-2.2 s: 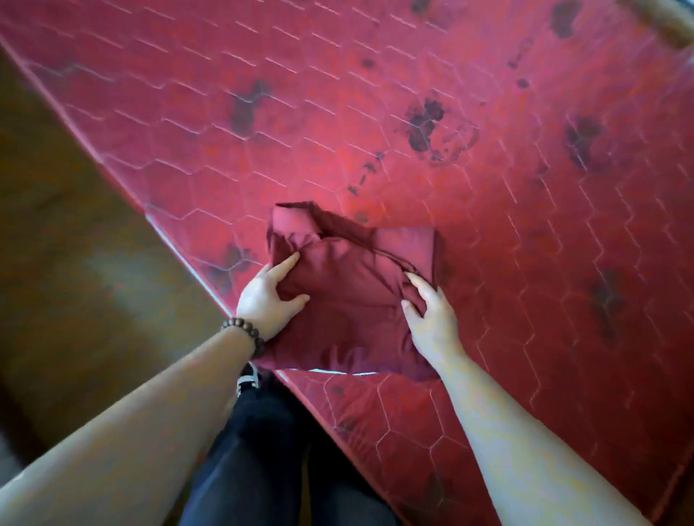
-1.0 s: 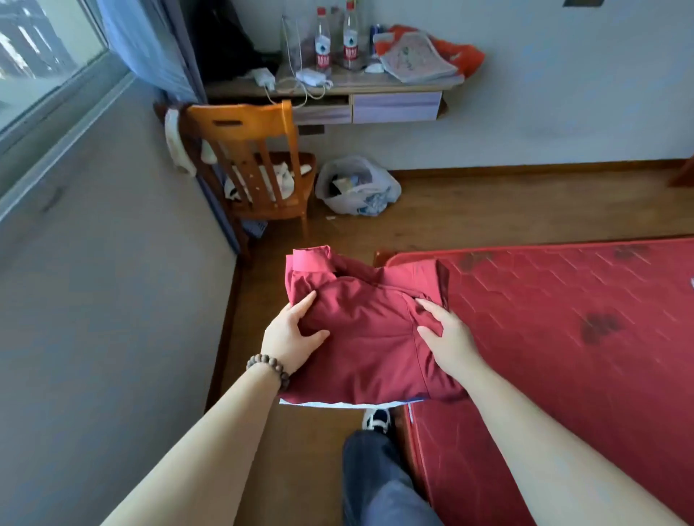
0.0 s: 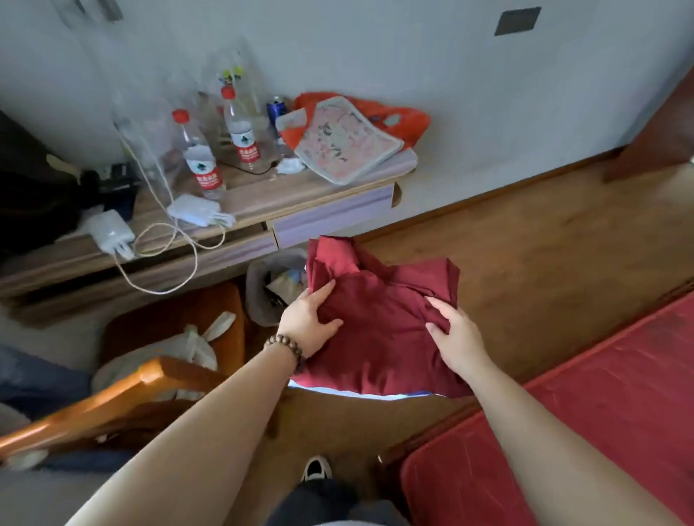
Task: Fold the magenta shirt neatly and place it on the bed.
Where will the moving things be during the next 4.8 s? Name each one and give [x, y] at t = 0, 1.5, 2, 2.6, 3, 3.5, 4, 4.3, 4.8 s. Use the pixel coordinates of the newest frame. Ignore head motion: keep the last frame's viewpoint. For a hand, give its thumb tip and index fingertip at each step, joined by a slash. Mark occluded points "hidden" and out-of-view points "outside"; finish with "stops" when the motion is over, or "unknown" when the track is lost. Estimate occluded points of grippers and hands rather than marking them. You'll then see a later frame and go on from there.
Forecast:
folded magenta shirt with white garment: [380, 323] [668, 181] outside outside outside outside outside outside outside
left hand: [341, 319]/[332, 276] [651, 161]/[671, 148] outside outside outside outside outside outside outside
right hand: [428, 325]/[425, 298] outside outside outside outside outside outside outside outside

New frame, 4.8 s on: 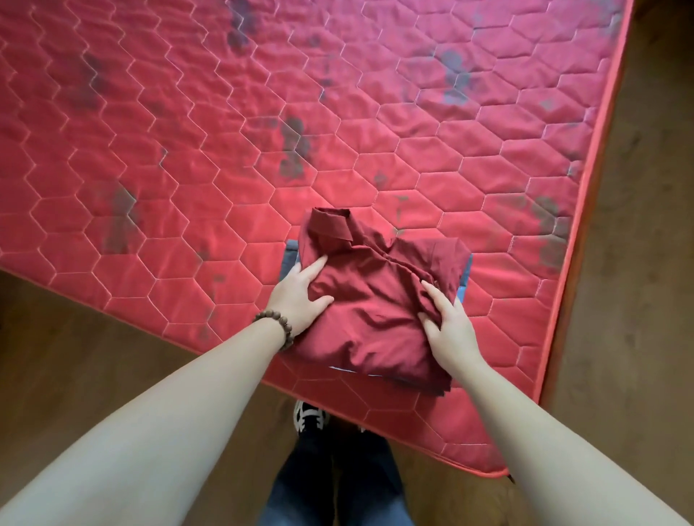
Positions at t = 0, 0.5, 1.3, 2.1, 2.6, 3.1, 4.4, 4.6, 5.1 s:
folded magenta shirt with white garment: [375, 304] [370, 299] [369, 299] [367, 298] [366, 297] [366, 303] outside outside outside
folded blue jeans: [463, 282] [463, 282] [463, 282] [401, 368] [404, 371] [414, 380] outside outside outside
left hand: [331, 296]/[326, 252] [327, 289]/[316, 253] [343, 297]/[348, 259] [331, 287]/[312, 245] [333, 290]/[312, 245] [332, 301]/[303, 254] outside outside outside
right hand: [423, 315]/[421, 281] [410, 310]/[425, 285] [394, 305]/[404, 278] [404, 303]/[434, 276] [403, 303]/[436, 275] [406, 306]/[432, 271] outside outside outside

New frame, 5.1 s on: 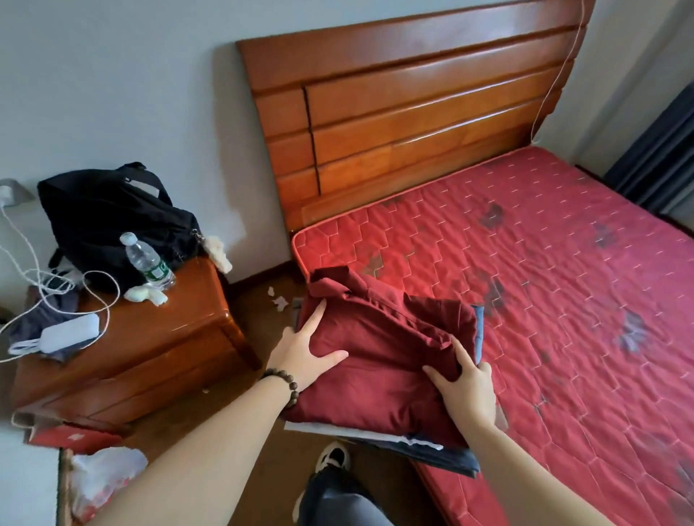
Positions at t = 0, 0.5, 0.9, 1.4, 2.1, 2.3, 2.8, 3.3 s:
folded magenta shirt with white garment: [382, 361] [378, 304] [368, 294] [388, 311] [395, 316] [398, 318] [403, 318] [400, 312]
folded blue jeans: [432, 454] [388, 369] [346, 344] [365, 346] [360, 341] [358, 340] [362, 336] [366, 337]
left hand: [351, 351]/[324, 298] [352, 280]/[349, 237] [351, 266]/[363, 231] [375, 288]/[387, 262] [344, 329]/[380, 307] [349, 322]/[382, 308] [350, 317]/[380, 308] [399, 297]/[410, 287]
right hand: [423, 362]/[451, 332] [410, 317]/[444, 302] [390, 314]/[427, 315] [403, 330]/[432, 332] [347, 346]/[386, 320] [369, 353]/[385, 321] [367, 347]/[395, 330] [404, 307]/[419, 300]

